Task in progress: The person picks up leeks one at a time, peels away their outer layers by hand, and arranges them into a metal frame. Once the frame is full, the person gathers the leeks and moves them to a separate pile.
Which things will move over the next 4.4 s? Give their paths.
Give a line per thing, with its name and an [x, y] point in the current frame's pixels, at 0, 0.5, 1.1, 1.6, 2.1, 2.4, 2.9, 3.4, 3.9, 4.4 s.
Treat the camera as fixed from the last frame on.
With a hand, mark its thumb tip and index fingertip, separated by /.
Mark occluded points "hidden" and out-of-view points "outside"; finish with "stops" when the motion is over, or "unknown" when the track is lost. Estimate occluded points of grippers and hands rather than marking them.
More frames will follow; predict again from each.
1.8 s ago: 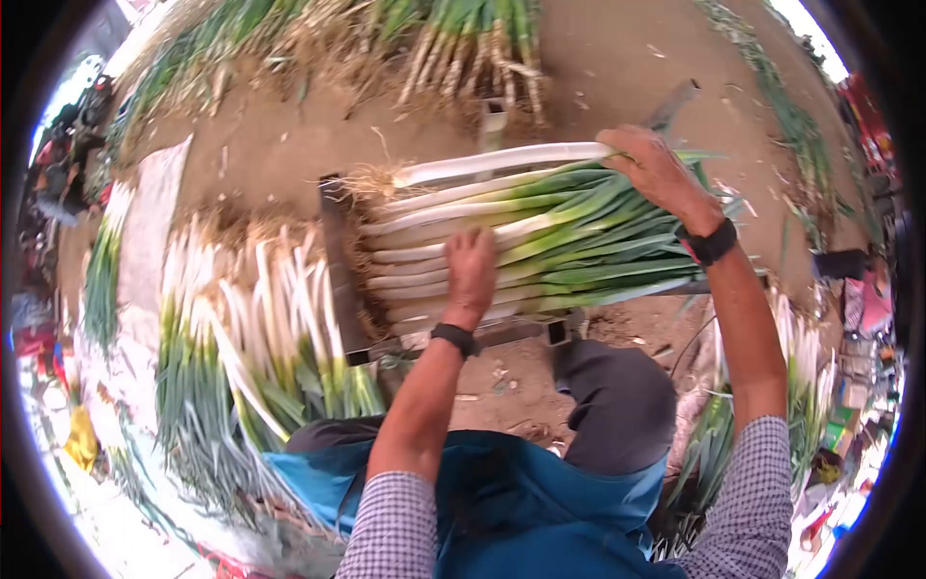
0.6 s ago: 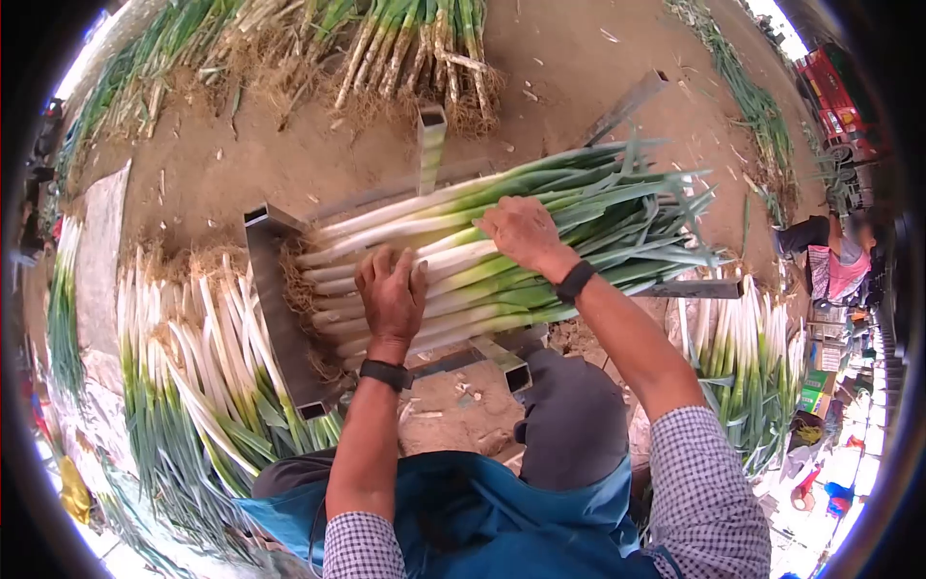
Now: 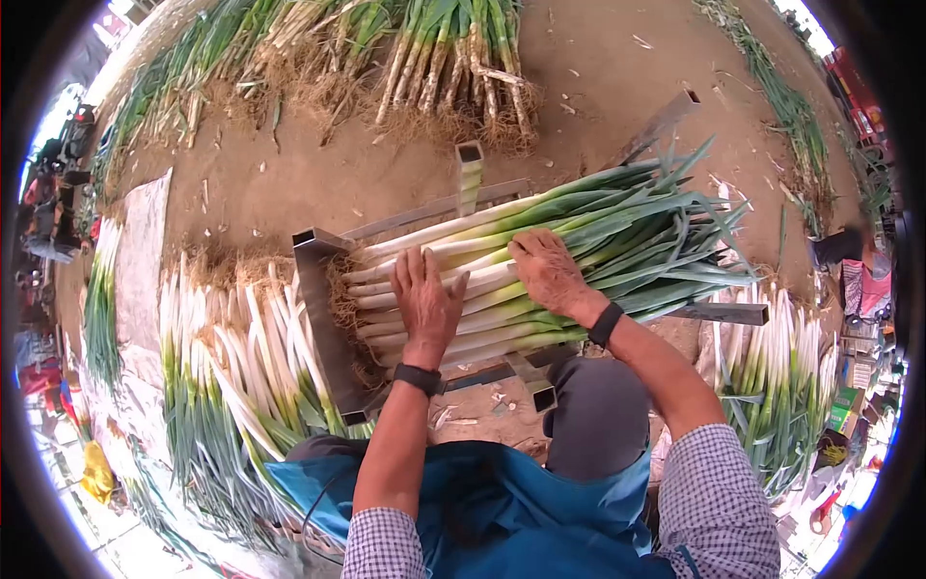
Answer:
long white leek with green leaves: [499, 214] [499, 214] [495, 215] [498, 212] [498, 213] [498, 215] [481, 217] [479, 218] [502, 213] [509, 212]
left hand: [461, 276]/[427, 250] [460, 281]/[429, 255] [458, 284]/[426, 261] [461, 285]/[429, 261] [426, 274]/[394, 257] [413, 286]/[389, 274] stops
right hand: [517, 269]/[515, 251] [513, 259]/[516, 253] [503, 240]/[515, 221] [506, 238]/[517, 224] [505, 237]/[512, 223] [504, 239]/[511, 227] [396, 250]/[394, 236] [383, 260]/[390, 248] [389, 256]/[398, 250] [507, 231]/[518, 221]

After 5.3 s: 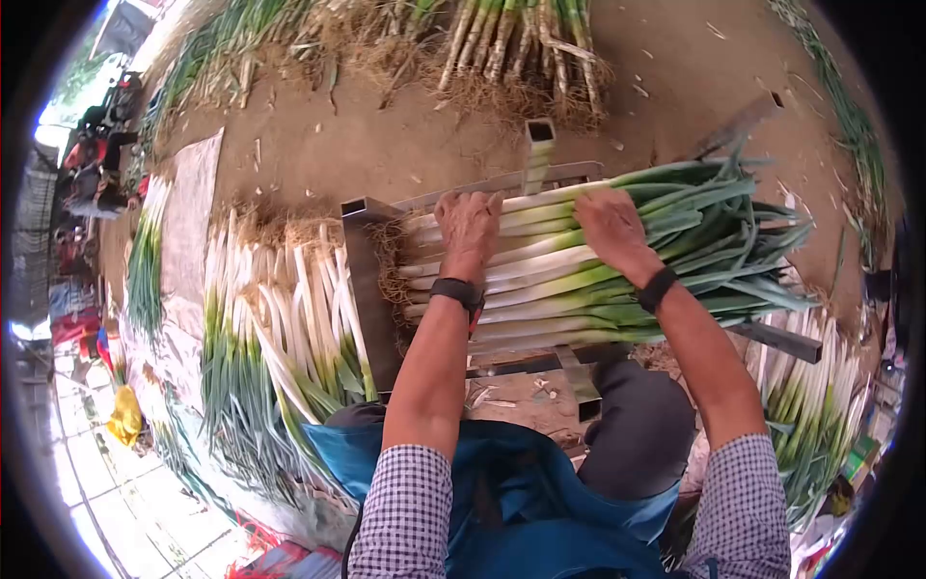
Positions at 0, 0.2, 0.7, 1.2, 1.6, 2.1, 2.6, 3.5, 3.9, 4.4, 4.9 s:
long white leek with green leaves: [567, 195] [566, 196] [567, 196] [542, 191] [542, 191] hidden hidden hidden hidden hidden hidden
curved peeled leek: [284, 376] [284, 376] [284, 376] [284, 376] [284, 376] [306, 422] [287, 441] [261, 414] stops
slender peeled leek: hidden hidden hidden hidden hidden hidden hidden [324, 388] [283, 411] [272, 383] [272, 383]
peeled leek with pale green neck: hidden hidden hidden hidden hidden hidden hidden hidden [363, 379] [383, 356] [288, 401]
left hand: [499, 200]/[482, 205] [492, 199]/[480, 207] [483, 197]/[473, 211] [270, 340]/[259, 296] [364, 509]/[365, 507] [349, 444]/[339, 449] [305, 460]/[302, 461] [342, 393]/[335, 387] [292, 415]/[293, 411] [400, 374]/[389, 372] [289, 429]/[278, 422]
right hand: [584, 212]/[585, 212] [579, 214]/[583, 212] [588, 212]/[587, 215] [603, 196]/[601, 184] [845, 215]/[820, 190] [516, 396]/[517, 374] [407, 398]/[422, 381] [442, 374]/[448, 362] [482, 387]/[490, 376] [478, 403]/[481, 388] [488, 416]/[489, 404]

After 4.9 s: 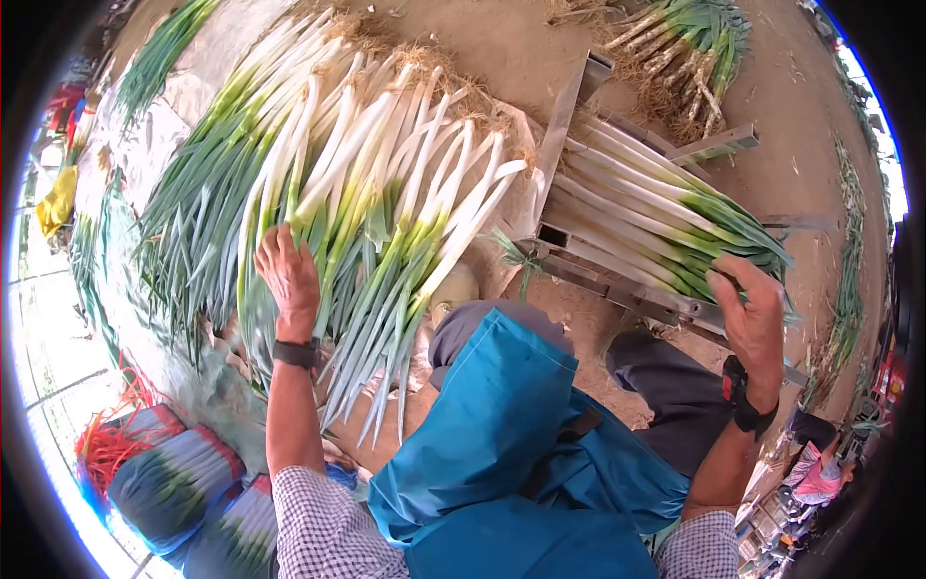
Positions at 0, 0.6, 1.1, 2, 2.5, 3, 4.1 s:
straight peeled leek: [431, 282] [439, 256] [323, 218] [342, 235] stops
long slightly bent leek: hidden [435, 220] [435, 220] [419, 235] [406, 225] [811, 490] [689, 259]
left hand: [295, 242]/[289, 224] [444, 264]/[435, 256] [350, 239]/[347, 227] [439, 265]/[437, 261] [410, 266]/[416, 251] [749, 542]/[817, 489] [629, 262]/[620, 271]
right hand: [717, 278]/[721, 267] [695, 278]/[697, 264] [688, 296]/[691, 274] [671, 305]/[679, 280] [667, 305]/[675, 282] unknown

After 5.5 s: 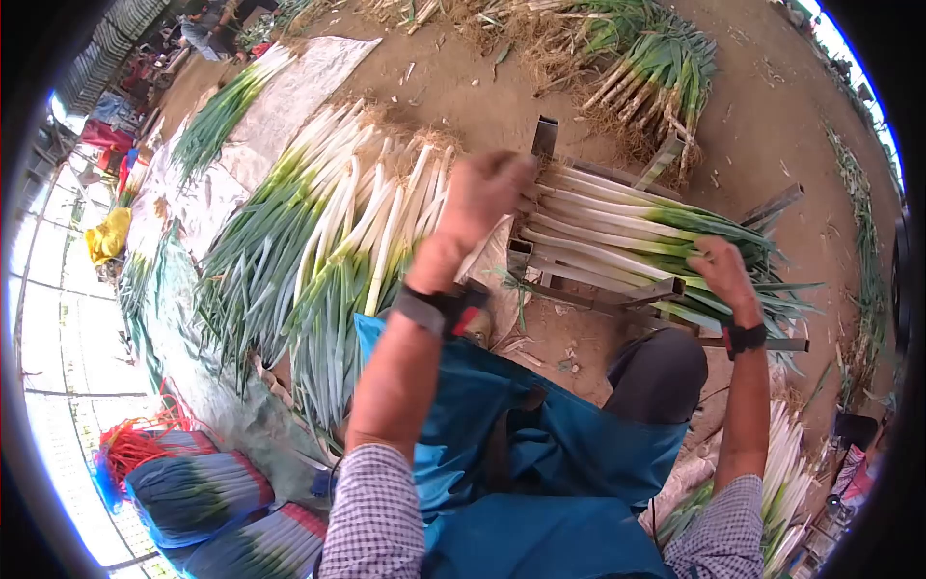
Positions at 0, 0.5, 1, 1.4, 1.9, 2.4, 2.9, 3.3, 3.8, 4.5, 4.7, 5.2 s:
thin hooked leek: hidden hidden [423, 211] [423, 211] [423, 211] [423, 211] [423, 211] [419, 221] [402, 209] [414, 202] [414, 202] hidden
bunch of three peeled leeks: hidden hidden hidden hidden hidden hidden hidden hidden hidden [430, 217] [435, 216] [372, 194]
left hand: [528, 158]/[533, 168] [391, 278]/[396, 279] [442, 259]/[442, 254] [445, 253]/[442, 258] [418, 219]/[420, 217] [420, 231]/[423, 225] [431, 235]/[422, 219] [443, 239]/[428, 229] [409, 234]/[402, 213] [443, 214]/[424, 195] [446, 213]/[432, 204] [392, 191]/[389, 190]
right hand: [697, 261]/[701, 245] [610, 239]/[612, 221] [620, 247]/[621, 229] [603, 239]/[604, 220] [602, 251]/[600, 229] [607, 257]/[604, 231] [628, 268]/[625, 240] [624, 271]/[618, 240] [624, 278]/[616, 248] [625, 268]/[624, 239] [628, 265]/[623, 234] [607, 282]/[604, 256]

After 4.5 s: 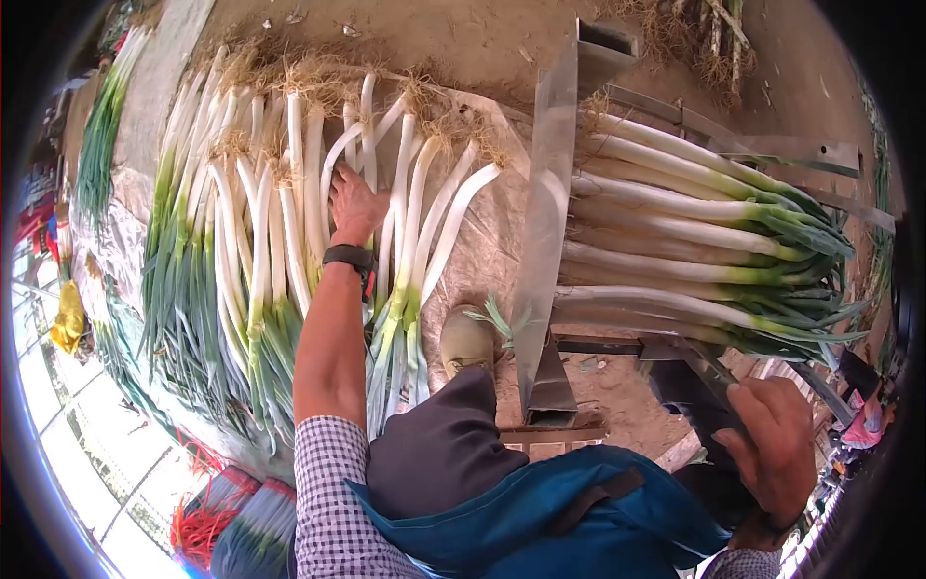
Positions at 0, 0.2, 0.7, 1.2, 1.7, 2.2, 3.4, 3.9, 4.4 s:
bunch of three peeled leeks: [362, 203] [368, 200] [229, 332] hidden hidden outside outside outside outside
left hand: [380, 192]/[342, 168] [383, 191]/[357, 179] [254, 315]/[250, 305] unknown
right hand: [722, 443]/[739, 393] [728, 443]/[744, 395] [689, 496]/[702, 476] unknown

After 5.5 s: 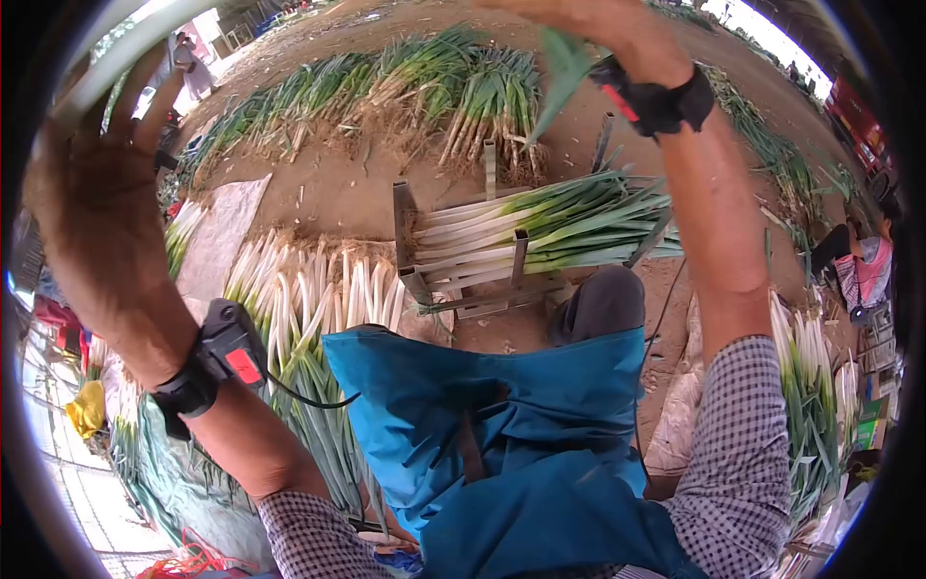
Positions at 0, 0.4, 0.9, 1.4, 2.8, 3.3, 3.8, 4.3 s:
bunch of three peeled leeks: [520, 143] [548, 115] [538, 167] [497, 203] [513, 196] [510, 200] stops
right hand: outside [566, 120]/[554, 97] [552, 166]/[542, 152] [501, 200]/[495, 195] [509, 202]/[512, 192] [510, 204]/[511, 190] [521, 231]/[517, 217] [517, 239]/[515, 216]

